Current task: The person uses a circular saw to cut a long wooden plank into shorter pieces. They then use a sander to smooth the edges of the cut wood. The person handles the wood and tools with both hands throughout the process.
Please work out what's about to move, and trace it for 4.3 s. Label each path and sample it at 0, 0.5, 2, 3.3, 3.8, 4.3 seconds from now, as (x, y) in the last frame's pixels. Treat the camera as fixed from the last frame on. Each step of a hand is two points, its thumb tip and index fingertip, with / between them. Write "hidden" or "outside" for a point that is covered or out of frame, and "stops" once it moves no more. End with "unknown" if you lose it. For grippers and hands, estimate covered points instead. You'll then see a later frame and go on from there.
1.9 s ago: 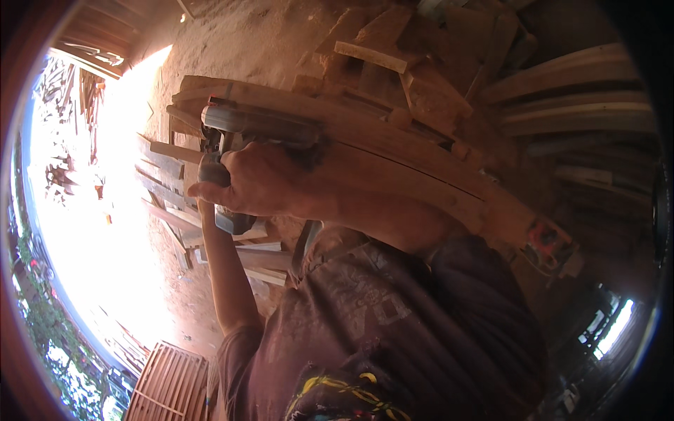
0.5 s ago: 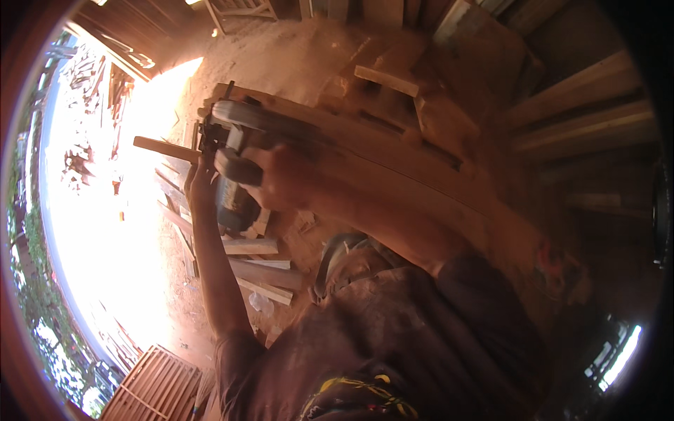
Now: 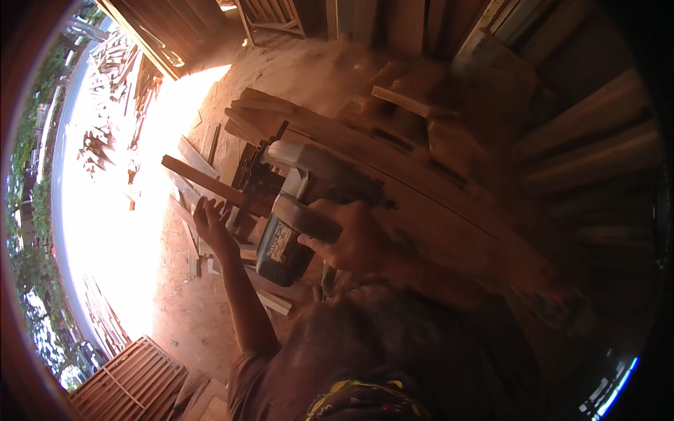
blue circular saw with wooden guide: (298, 200) (464, 198) (534, 216) (538, 215) (539, 215) (531, 240)
grey-faced wooden plank: (395, 195) (395, 195) (349, 158) (366, 164) (352, 148) (353, 149)
left hand: (209, 201)/(206, 196) (380, 227)/(379, 187) (329, 200)/(334, 206) (407, 190)/(406, 201) (389, 172)/(388, 186) (422, 188)/(421, 193)
right hand: (303, 240)/(302, 215) (479, 220)/(482, 202) (554, 224)/(554, 214) (555, 217)/(553, 203) (555, 219)/(554, 208) (548, 248)/(544, 231)

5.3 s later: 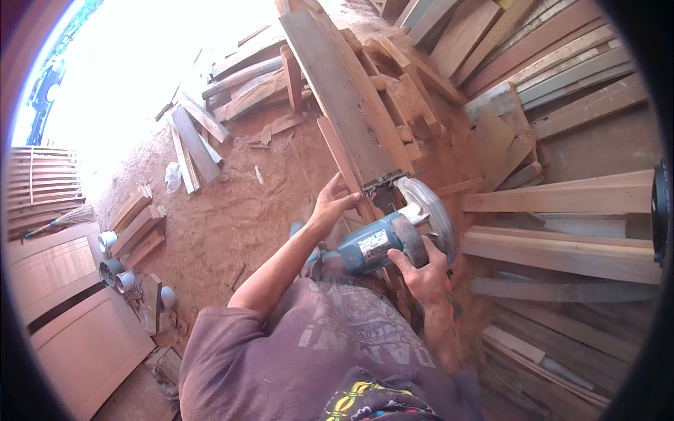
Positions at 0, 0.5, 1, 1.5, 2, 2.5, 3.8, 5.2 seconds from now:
blue circular saw with wooden guide: (398, 229) (393, 231) (392, 222) (386, 211) (383, 203) (381, 196) (364, 158) (352, 133)
left hand: (359, 194)/(346, 169) (360, 196)/(341, 168) (358, 188)/(338, 160) (356, 181)/(338, 154) (352, 174)/(337, 146) (349, 167)/(335, 140) (335, 135)/(327, 118) (324, 118)/(313, 94)
right hand: (391, 251)/(400, 241) (407, 236)/(400, 253) (406, 228)/(399, 244) (400, 230)/(396, 214) (399, 206)/(393, 226) (390, 211)/(386, 203) (368, 148)/(368, 172) (346, 123)/(350, 141)

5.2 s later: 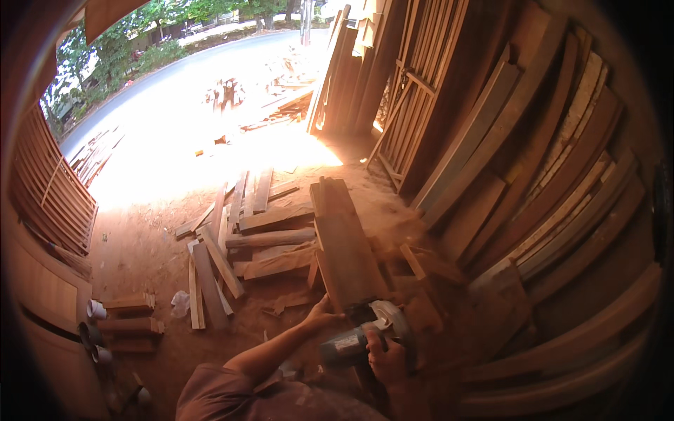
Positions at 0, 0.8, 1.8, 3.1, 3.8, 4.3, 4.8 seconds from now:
blue circular saw with wooden guide: (369, 335) (359, 327) (354, 308) (347, 285) (343, 270) (337, 259) (327, 244)
left hand: (346, 315)/(337, 288) (338, 308)/(328, 283) (333, 288)/(321, 265) (324, 268)/(315, 251) (322, 256)/(317, 241) (317, 246)/(314, 232) (306, 230)/(311, 225)
right hand: (368, 334)/(368, 343) (360, 327)/(362, 339) (353, 299)/(356, 308) (340, 272)/(346, 287) (334, 258)/(342, 273) (327, 246)/(337, 263) (316, 224)/(328, 248)

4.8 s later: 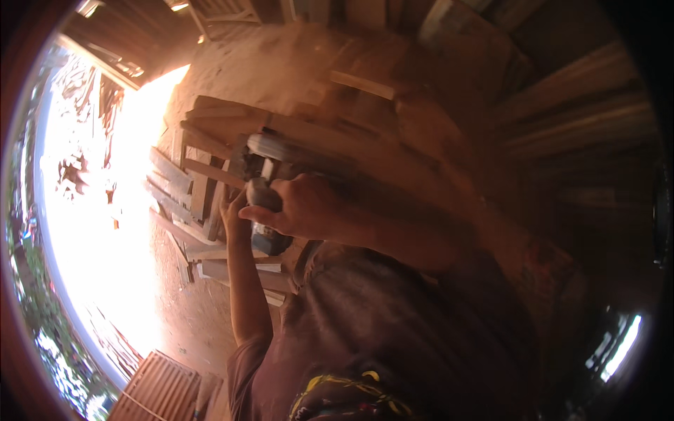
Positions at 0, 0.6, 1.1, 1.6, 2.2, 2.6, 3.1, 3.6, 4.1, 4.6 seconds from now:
blue circular saw with wooden guide: (274, 184) (266, 180) (254, 177) (240, 173) (227, 168) (224, 168) (262, 214) (311, 251) (344, 258) (329, 275)
left hand: (242, 187)/(239, 175) (230, 181)/(229, 170) (224, 178)/(223, 167) (218, 173)/(218, 162) (203, 164)/(204, 154) (194, 169)/(194, 156) (211, 244)/(208, 222) (286, 285)/(283, 272) (384, 292)/(380, 299) (397, 303)/(393, 308)
right hand: (249, 217)/(283, 201) (227, 219)/(271, 203) (215, 217)/(260, 200) (204, 215)/(243, 194) (193, 208)/(218, 183) (213, 202)/(215, 179) (283, 259)/(274, 232) (317, 280)/(301, 270) (347, 266)/(337, 258) (336, 277)/(332, 273)

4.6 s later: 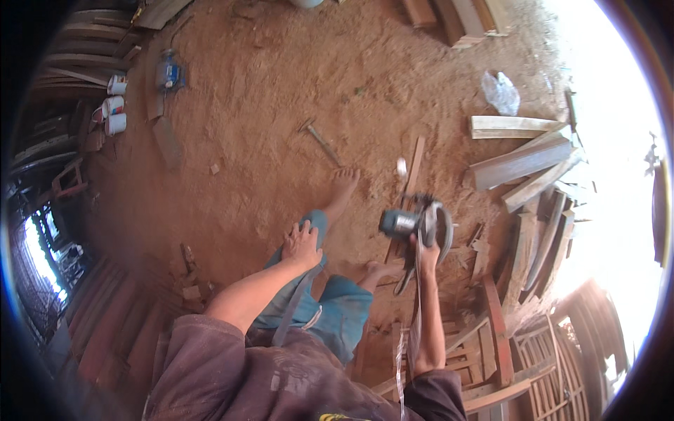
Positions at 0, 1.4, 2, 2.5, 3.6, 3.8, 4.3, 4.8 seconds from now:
blue circular saw with wooden guide: (419, 226) (414, 175) stops
grey-faced wooden plank: (505, 387) (505, 387) (505, 387) (505, 387) (505, 387) (505, 387) (505, 387) (462, 374)
thin wooden offcut strip: hidden hidden hidden (469, 404) (435, 407) (439, 392) (571, 224) (571, 224)
left hand: (319, 251)/(313, 231) (306, 242)/(304, 230) (368, 245)/(372, 228) (464, 389)/(479, 384) (467, 344)/(472, 325) (439, 317)/(439, 300) (426, 289)/(424, 270) (420, 281)/(418, 269)
right hand: (412, 236)/(416, 230) (393, 227)/(397, 223) (433, 392)/(446, 400) (434, 405)/(434, 409) (414, 403)/(417, 410) (396, 401)/(396, 400) (463, 416)/outside (413, 393)/(442, 399)

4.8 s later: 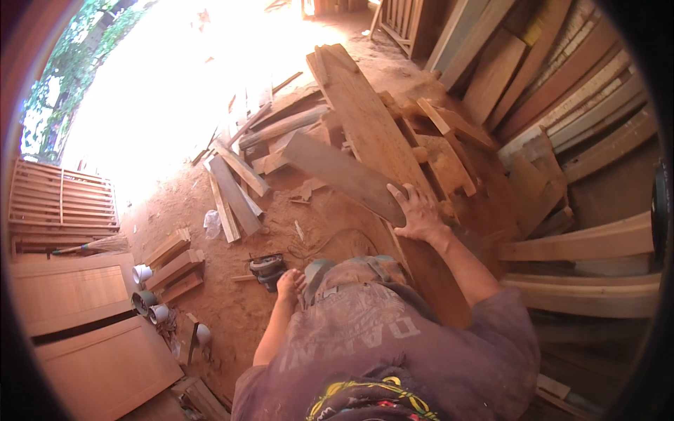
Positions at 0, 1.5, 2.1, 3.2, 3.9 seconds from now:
grey-faced wooden plank: (353, 181) (406, 242) (400, 238) (437, 223) (413, 219)
left hand: (292, 267)/(293, 267) (338, 309)/(343, 286) (413, 328)/(407, 300) (476, 296)/(425, 220) (428, 315)/(414, 277)
right hand: (397, 226)/(392, 182) (368, 297)/(384, 277) (419, 307)/(418, 288) (489, 293)/(495, 243) (424, 313)/(449, 289)

